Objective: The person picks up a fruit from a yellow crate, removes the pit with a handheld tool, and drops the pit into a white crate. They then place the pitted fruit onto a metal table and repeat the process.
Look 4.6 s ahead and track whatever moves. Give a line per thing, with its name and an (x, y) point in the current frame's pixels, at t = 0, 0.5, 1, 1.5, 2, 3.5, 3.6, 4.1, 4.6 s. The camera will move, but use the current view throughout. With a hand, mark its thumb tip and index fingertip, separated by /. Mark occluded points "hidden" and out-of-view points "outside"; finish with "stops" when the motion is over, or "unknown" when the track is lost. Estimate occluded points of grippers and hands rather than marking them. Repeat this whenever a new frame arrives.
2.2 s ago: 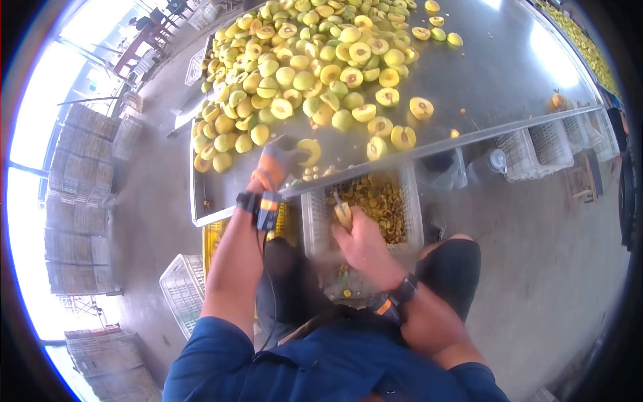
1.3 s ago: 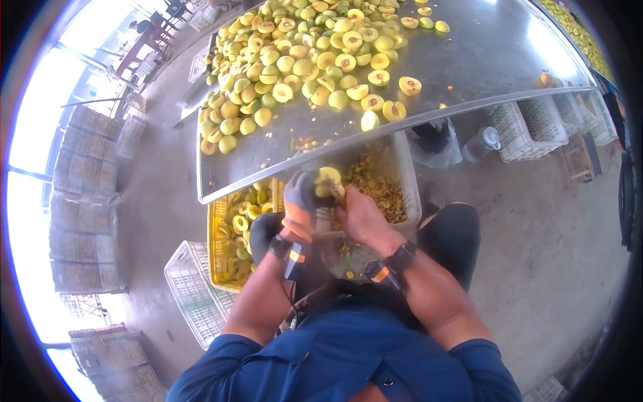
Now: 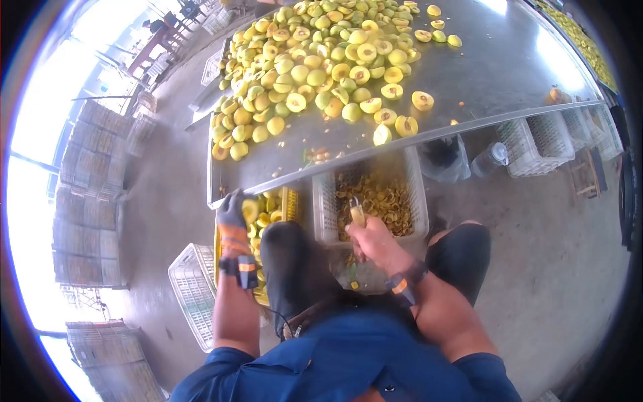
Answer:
wooden-handled pitting tool: (358, 214) (355, 207) (359, 189) (372, 188) (367, 192) (361, 207) (358, 209) (360, 198) (355, 192)
yellow-green peach half: (323, 99) (325, 95) (331, 146) (350, 169) (352, 176) (288, 184) (258, 197) hidden hidden
yellow peach half: hidden hidden (339, 95) (339, 95) (339, 95) (339, 95) (339, 95) (339, 95) (330, 123)
left hand: (237, 191)/(242, 189) (325, 104)/(322, 86) (322, 147)/(330, 135) (353, 175)/(348, 159) (357, 183)/(348, 171) (284, 176)/(282, 165) (246, 180)/(251, 178) (306, 133)/(296, 117) (327, 126)/(326, 115)
right hand: (348, 227)/(353, 233) (350, 220)/(353, 220) (354, 202)/(358, 199) (369, 201)/(377, 196) (365, 208)/(371, 203) (351, 223)/(356, 230) (350, 220)/(355, 229) (350, 209)/(353, 215) (349, 203)/(350, 203)

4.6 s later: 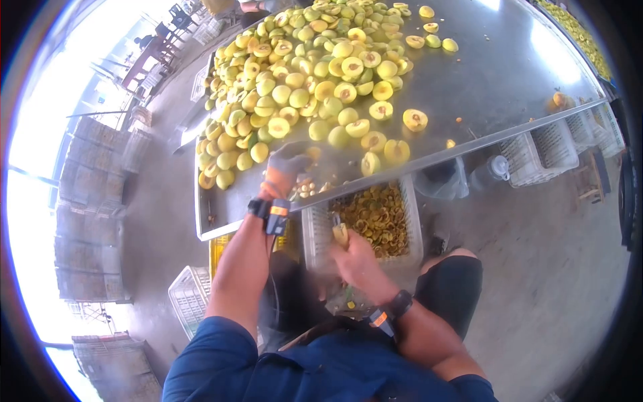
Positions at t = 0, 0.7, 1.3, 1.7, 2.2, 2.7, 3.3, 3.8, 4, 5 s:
wooden-handled pitting tool: (340, 232) (346, 239) (342, 240) (339, 240) (339, 250) (326, 267) (337, 246) (341, 236) (342, 229) (337, 243)
yellow peach half: (312, 154) (330, 221) (330, 227) (334, 223) (335, 228) (322, 235) hidden hidden hidden hidden
yellow peach half: (318, 131) (318, 131) (318, 131) (318, 131) (318, 131) (318, 131) (318, 131) (310, 139) (314, 183) (328, 223)
left hand: (309, 158)/(308, 144) (330, 228)/(327, 211) (332, 227)/(338, 213) (327, 221)/(326, 203) (327, 217)/(332, 210) (325, 234)/(329, 220) (236, 196)/(229, 189) (314, 142)/(313, 134) (315, 198)/(313, 173) (323, 216)/(326, 204)
right hand: (333, 245)/(335, 243) (337, 255)/(334, 250) (337, 256)/(343, 246) (338, 259)/(344, 252) (331, 264)/(332, 258) (320, 282)/(324, 288) (328, 258)/(332, 263) (332, 249)/(334, 246) (335, 243)/(336, 237) (334, 261)/(336, 249)

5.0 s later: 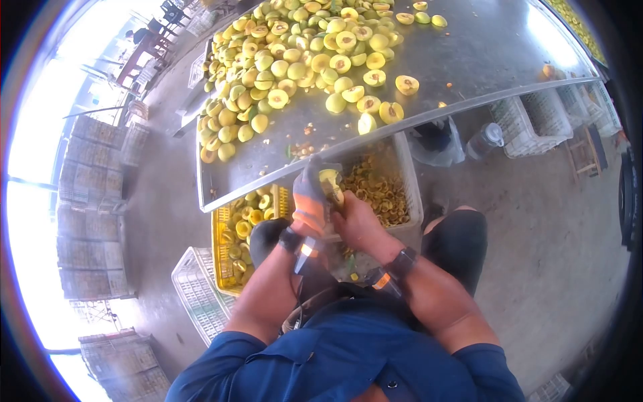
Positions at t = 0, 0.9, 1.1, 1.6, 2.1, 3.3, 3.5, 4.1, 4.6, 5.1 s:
wooden-handled pitting tool: (338, 195) (338, 204) (350, 201) (344, 192) (357, 175) (352, 190) (352, 193) (344, 193) (343, 204) (352, 196)
yellow peach half: (329, 180) (285, 181) hidden hidden hidden hidden hidden hidden hidden hidden
yellow-green peach half: (336, 103) (336, 103) (336, 103) (337, 99) (337, 156) (335, 176) (335, 178) (336, 179) (342, 183) (243, 193)
left hand: (323, 171)/(326, 160) (276, 173)/(278, 160) (222, 195)/(224, 195) (338, 102)/(331, 85) (342, 159)/(342, 142) (333, 171)/(327, 163) (331, 174)/(326, 165) (333, 170)/(331, 161) (341, 173)/(344, 163) (234, 178)/(237, 175)
right hand: (336, 212)/(337, 202) (330, 222)/(335, 229) (339, 216)/(345, 222) (336, 203)/(337, 203) (350, 187)/(351, 183) (346, 204)/(347, 195) (348, 206)/(349, 196) (345, 211)/(349, 204) (337, 218)/(337, 217) (338, 214)/(344, 220)

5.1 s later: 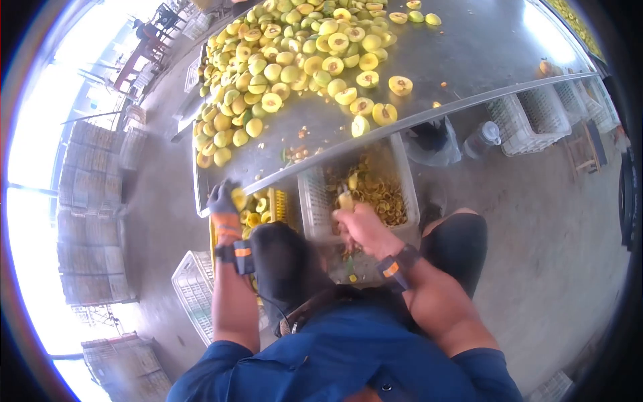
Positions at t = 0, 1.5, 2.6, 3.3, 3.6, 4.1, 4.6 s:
wooden-handled pitting tool: (346, 200) (362, 176) (350, 194) (350, 195) (343, 206) (338, 216) (327, 220)
pale yellow peach half: (360, 126) (351, 157) (334, 181) (339, 181) (335, 188) (338, 193) (276, 194)
left hand: (229, 183)/(232, 180) (346, 166)/(344, 149) (333, 182)/(332, 168) (336, 177)/(334, 163) (331, 176)/(330, 163) (335, 178)/(341, 175) (263, 177)/(265, 175)
right hand: (332, 218)/(337, 224) (359, 191)/(367, 186) (347, 208)/(351, 199) (348, 209)/(352, 201) (340, 220)/(338, 212) (330, 231)/(335, 240) (323, 233)/(328, 239)

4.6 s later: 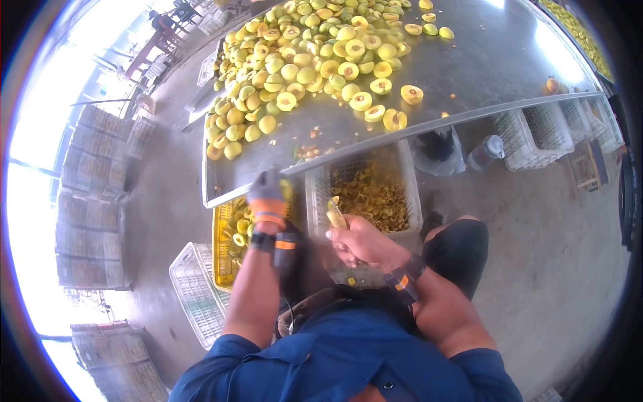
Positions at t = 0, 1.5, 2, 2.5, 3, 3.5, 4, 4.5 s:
wooden-handled pitting tool: (336, 216) (370, 171) (358, 187) (346, 200) (339, 218) (343, 207) (345, 204) (367, 188)
yellow peach half: (361, 100) (358, 144) (344, 172) (338, 183) (342, 195) (281, 183) hidden hidden
left hand: (274, 172)/(276, 170) (356, 150)/(353, 135) (349, 175)/(340, 164) (334, 177)/(335, 168) (339, 192)/(339, 173) (273, 173)/(274, 166) (225, 176)/(221, 174) (409, 84)/(406, 69)
right hand: (330, 228)/(335, 235) (364, 185)/(373, 180) (359, 203)/(364, 197) (342, 216)/(347, 209) (332, 237)/(335, 242) (338, 223)/(345, 230) (336, 219)/(341, 225) (357, 198)/(357, 199)

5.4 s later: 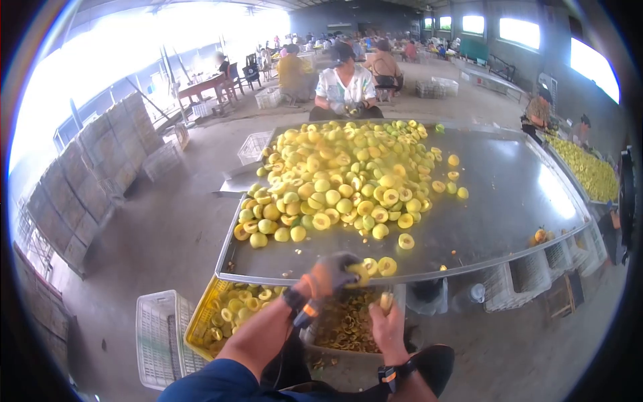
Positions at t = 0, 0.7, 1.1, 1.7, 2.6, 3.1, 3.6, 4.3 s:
wooden-handled pitting tool: (387, 300) (351, 279) (357, 287) (349, 289) (374, 274) (375, 274) (375, 275) (366, 289)
yellow peach half with pit: (357, 274) (340, 279) (344, 279) (344, 281) (354, 278) (359, 277) (359, 276) (349, 271)
left hand: (358, 278)/(359, 264) (334, 277)/(332, 264) (336, 273)/(336, 260) (338, 274)/(337, 264) (355, 284)/(356, 271) (356, 283)/(356, 269) (355, 282)/(354, 268) (348, 274)/(344, 261)
right hand: (372, 306)/(375, 308) (342, 283)/(346, 282) (350, 293)/(356, 290) (346, 300)/(350, 293) (362, 279)/(369, 275) (364, 278)/(366, 276) (363, 279)/(366, 276) (361, 297)/(364, 295)

